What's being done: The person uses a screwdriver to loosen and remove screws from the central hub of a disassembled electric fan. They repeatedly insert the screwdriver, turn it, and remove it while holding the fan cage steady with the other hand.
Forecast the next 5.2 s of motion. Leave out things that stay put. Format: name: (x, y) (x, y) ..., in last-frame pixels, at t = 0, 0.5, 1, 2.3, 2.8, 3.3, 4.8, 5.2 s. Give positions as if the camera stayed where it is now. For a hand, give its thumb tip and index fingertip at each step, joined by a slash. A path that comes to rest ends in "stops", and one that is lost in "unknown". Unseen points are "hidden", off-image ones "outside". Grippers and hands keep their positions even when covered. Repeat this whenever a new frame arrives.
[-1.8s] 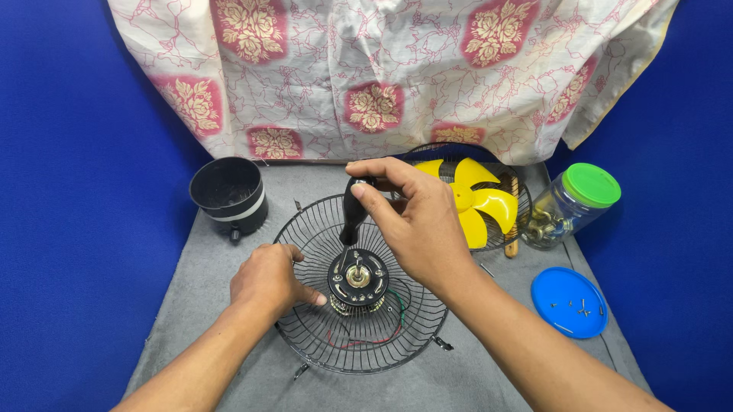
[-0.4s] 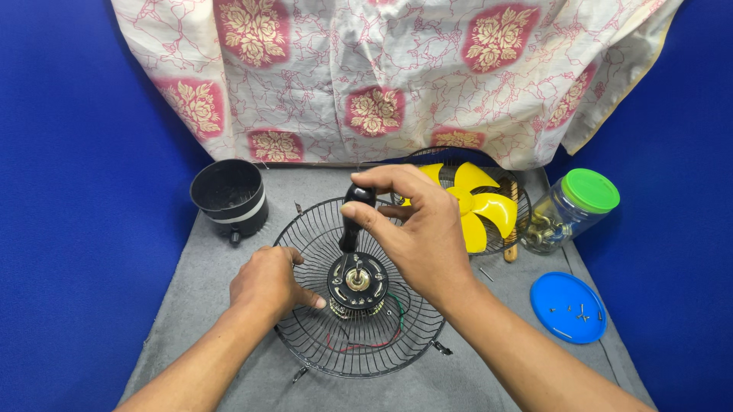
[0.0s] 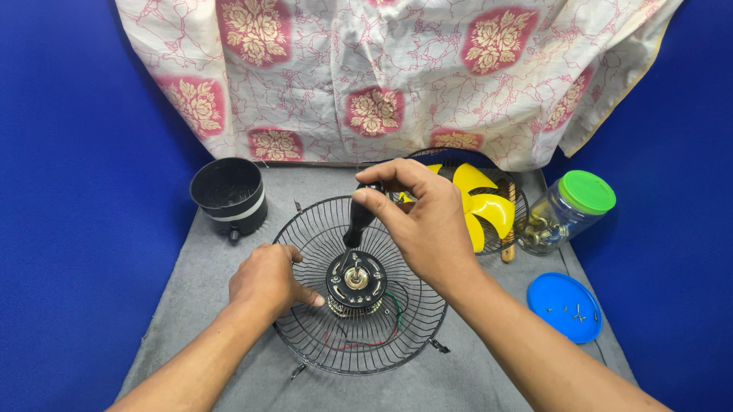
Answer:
right hand: (360, 196)/(363, 180) (358, 205)/(350, 175) (349, 209)/(343, 175) (347, 207)/(345, 186) (351, 206)/(341, 186) (342, 216)/(340, 196) (343, 207)/(342, 186) (349, 206)/(344, 185)

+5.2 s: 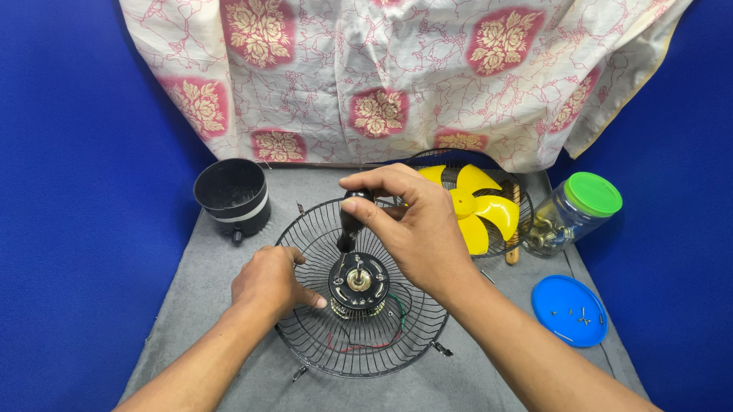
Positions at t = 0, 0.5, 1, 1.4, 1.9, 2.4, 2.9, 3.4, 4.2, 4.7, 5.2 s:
black-handled screwdriver: (348, 233) (350, 234) (383, 201) (388, 207) (395, 207) (449, 227) (471, 247) (463, 236) (511, 277) (504, 279) (482, 256)
small metal screw: hidden hidden (342, 273) (342, 273) (341, 268) (378, 246) (419, 231) (405, 225) (466, 270) hidden hidden
left hand: (320, 310)/(300, 263) (321, 311)/(301, 263) (323, 310)/(305, 260) (329, 305)/(310, 261) (341, 280)/(338, 265) (375, 252)/(377, 242) (415, 237)/(412, 231) (407, 228)/(395, 224) (470, 277)/(463, 267) (404, 263)/(404, 248) (362, 282)/(349, 255)
right hand: (352, 207)/(346, 186) (356, 209)/(350, 185) (396, 180)/(409, 134) (405, 184)/(423, 142) (420, 181)/(437, 149) (461, 182)/(460, 149) (444, 206)/(447, 211) (492, 209)/(487, 216) (474, 269)/(468, 280) (484, 284)/(484, 285) (451, 260)/(460, 265)

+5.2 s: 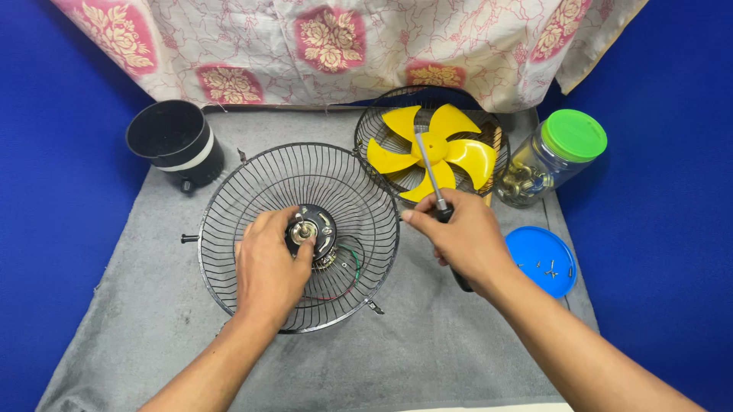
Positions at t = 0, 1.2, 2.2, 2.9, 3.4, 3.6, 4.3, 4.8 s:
black-handled screwdriver: (444, 213) (394, 212) (382, 231) (376, 208) (352, 188) (348, 189) (344, 194) (311, 196)
left hand: (311, 241)/(297, 210) (298, 218)/(296, 218) (298, 234)/(294, 215) (215, 207)/(228, 213) (212, 204)/(228, 215) (211, 204)/(226, 213) stops
right hand: (409, 217)/(421, 222) (394, 231)/(388, 190) (380, 249)/(371, 220) (393, 226)/(393, 199) (358, 173)/(372, 134) (352, 172)/(366, 132) (343, 177)/(365, 137) (278, 211)/(301, 167)

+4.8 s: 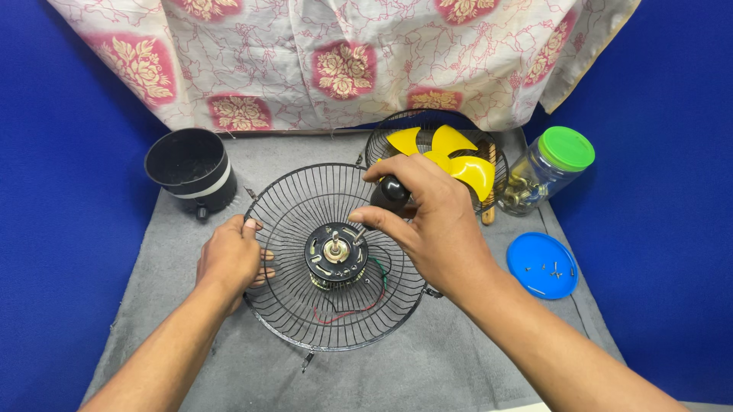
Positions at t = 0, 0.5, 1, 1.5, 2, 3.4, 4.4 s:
black-handled screwdriver: (381, 204) (370, 197) (376, 197) (378, 196) (373, 195) (358, 196) (367, 197)
right hand: (353, 218)/(371, 178) (341, 214)/(352, 166) (361, 186)/(362, 146) (361, 191)/(390, 150) (359, 186)/(359, 130) (354, 196)/(340, 146) (357, 182)/(345, 150)

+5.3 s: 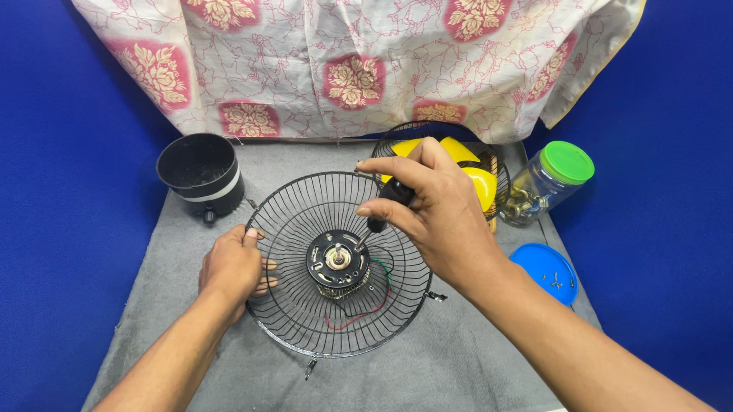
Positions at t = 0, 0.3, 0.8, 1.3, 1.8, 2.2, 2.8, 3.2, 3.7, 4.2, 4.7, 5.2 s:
black-handled screwdriver: (383, 212) (372, 212) (373, 213) (375, 206) (373, 202) (383, 201) (361, 204) (366, 208) (383, 207) (390, 214) (394, 212) (394, 209)
left hand: (253, 233)/(263, 240) (254, 232)/(264, 238) (253, 232)/(265, 239) (251, 231)/(262, 237) (253, 233)/(265, 242) (255, 232)/(264, 243) (256, 231)/(267, 249) (256, 231)/(267, 245) (252, 233)/(264, 243) (269, 243)/(256, 240) (347, 268)/(341, 236) (356, 264)/(353, 244)
right hand: (359, 213)/(365, 166) (348, 213)/(359, 188) (369, 218)/(340, 171) (371, 198)/(363, 155) (371, 190)/(356, 128) (372, 181)/(383, 129) (354, 202)/(323, 143) (360, 201)/(343, 166) (386, 210)/(379, 155) (395, 217)/(388, 165) (403, 208)/(401, 157) (399, 213)/(394, 160)

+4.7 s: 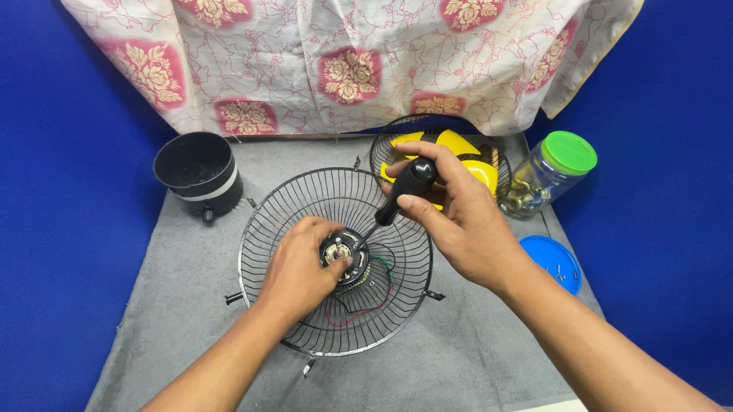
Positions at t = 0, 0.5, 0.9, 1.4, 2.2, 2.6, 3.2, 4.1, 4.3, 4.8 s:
left hand: (346, 263)/(339, 231) (355, 259)/(352, 239) (357, 261)/(356, 237) (355, 256)/(344, 241) stops
right hand: (402, 202)/(399, 150) (398, 208)/(392, 153) (396, 210)/(383, 172) (393, 205)/(388, 171) (401, 204)/(387, 170) (388, 211)/(408, 187) (394, 206)/(411, 186) (391, 207)/(400, 187) (397, 218)/(396, 197) (404, 202)/(415, 175)

